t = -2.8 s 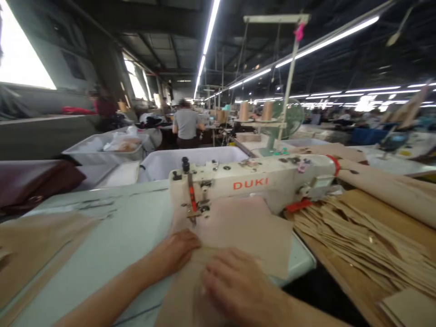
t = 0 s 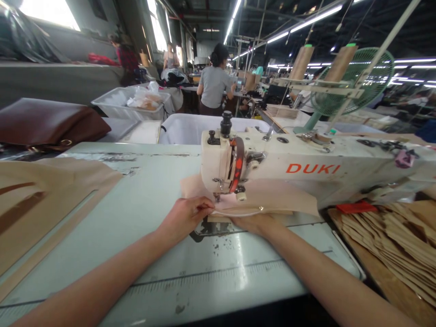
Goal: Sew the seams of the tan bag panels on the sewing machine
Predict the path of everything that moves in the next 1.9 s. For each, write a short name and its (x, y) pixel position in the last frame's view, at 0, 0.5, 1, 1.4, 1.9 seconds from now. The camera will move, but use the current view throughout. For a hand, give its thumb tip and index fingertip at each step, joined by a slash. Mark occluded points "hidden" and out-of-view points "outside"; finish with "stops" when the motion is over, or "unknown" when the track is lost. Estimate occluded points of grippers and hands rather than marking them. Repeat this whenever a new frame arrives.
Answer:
left hand: (212, 208)/(214, 210) (209, 210)/(212, 214) (209, 216)/(214, 218) (208, 215)/(211, 221) (209, 250)/(216, 220)
right hand: (230, 212)/(219, 202) (231, 212)/(221, 206) (231, 209)/(223, 205) (234, 211)/(221, 204) (230, 233)/(228, 217)

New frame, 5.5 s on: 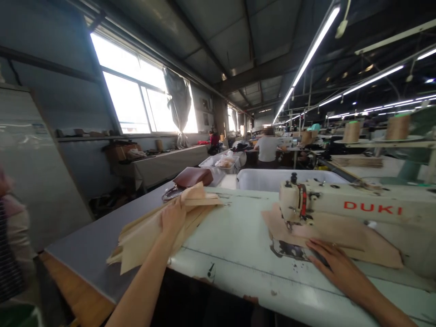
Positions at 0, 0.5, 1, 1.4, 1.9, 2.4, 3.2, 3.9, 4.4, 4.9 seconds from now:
tan bag panel with zipper: (327, 234) (340, 236) (325, 229) (321, 226) (328, 228) (324, 227) (324, 227) (325, 226) (334, 265) (344, 280)
tan bag panel with slit: (163, 223) (170, 237) (196, 213) stops
left hand: (193, 211)/(189, 204) (222, 221)/(221, 215) (289, 243)/(294, 238) (288, 232)/(293, 237) (289, 237)/(298, 238) (288, 237)/(297, 236) (289, 238)/(299, 235) (282, 240)/(292, 235) (289, 294)/(306, 293) (303, 306)/(316, 302)
right hand: (312, 259)/(306, 246) (313, 258)/(308, 244) (310, 246)/(310, 244) (308, 241)/(309, 242) unknown

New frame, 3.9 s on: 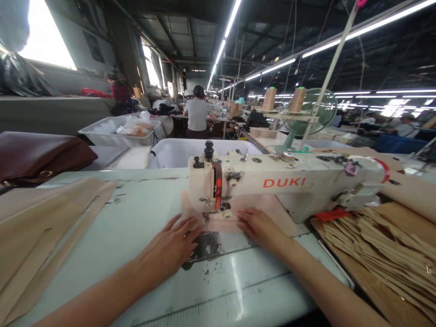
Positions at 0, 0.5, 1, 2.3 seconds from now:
tan bag panel with zipper: (242, 207) (247, 263) (257, 284) (258, 280)
left hand: (192, 243)/(206, 230) outside outside outside
right hand: (238, 228)/(235, 224) (225, 319)/(216, 313) (238, 280)/(228, 283) outside

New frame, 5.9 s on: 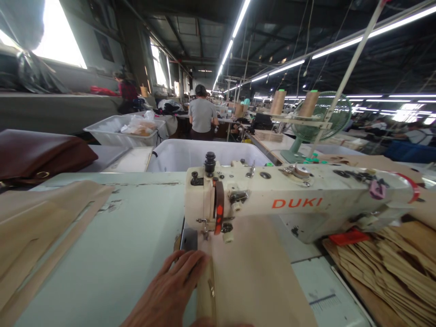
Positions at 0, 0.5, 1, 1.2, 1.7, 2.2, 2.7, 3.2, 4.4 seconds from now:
tan bag panel with zipper: (249, 277) (246, 268) (246, 267) (245, 267) (246, 273) (247, 275) (250, 273) (254, 263) (248, 276)
left hand: (210, 317)/(211, 260) (201, 314)/(210, 281) (198, 308)/(215, 299) (184, 320)/(222, 302) (200, 326)/(220, 305) (197, 324)/(215, 296) (201, 323)/(217, 290) (203, 313)/(215, 281) outside/(219, 296)

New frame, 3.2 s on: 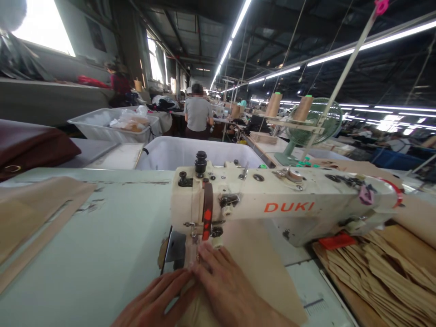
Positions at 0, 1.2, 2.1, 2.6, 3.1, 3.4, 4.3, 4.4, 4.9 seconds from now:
tan bag panel with zipper: (244, 268) (237, 281) (238, 252) (237, 241) (232, 238) (232, 238) (220, 286) (226, 293) (243, 295)
left hand: (187, 324)/(202, 288) outside/(205, 305) (184, 323)/(202, 267) (191, 315)/(203, 253) (192, 300)/(202, 248) (190, 299)/(199, 249) (185, 279)/(191, 262) (185, 280)/(191, 262) (187, 300)/(197, 253)
right hand: (198, 280)/(189, 262) (206, 250)/(205, 240) (206, 263)/(197, 261) (209, 255)/(197, 248) (210, 252)/(199, 247) (210, 255)/(198, 247) (230, 248)/(233, 250) (222, 254)/(221, 247) (206, 270)/(198, 247)

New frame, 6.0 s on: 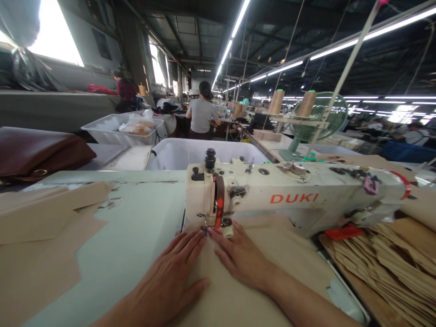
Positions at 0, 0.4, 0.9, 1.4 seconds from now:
tan bag panel with zipper: (252, 272) (251, 280) outside outside
left hand: (206, 279)/(210, 239) (205, 277)/(209, 240) outside/(190, 316) outside
right hand: (217, 251)/(210, 234) (217, 252)/(211, 233) (222, 280)/(216, 260) (188, 306)/(195, 304)

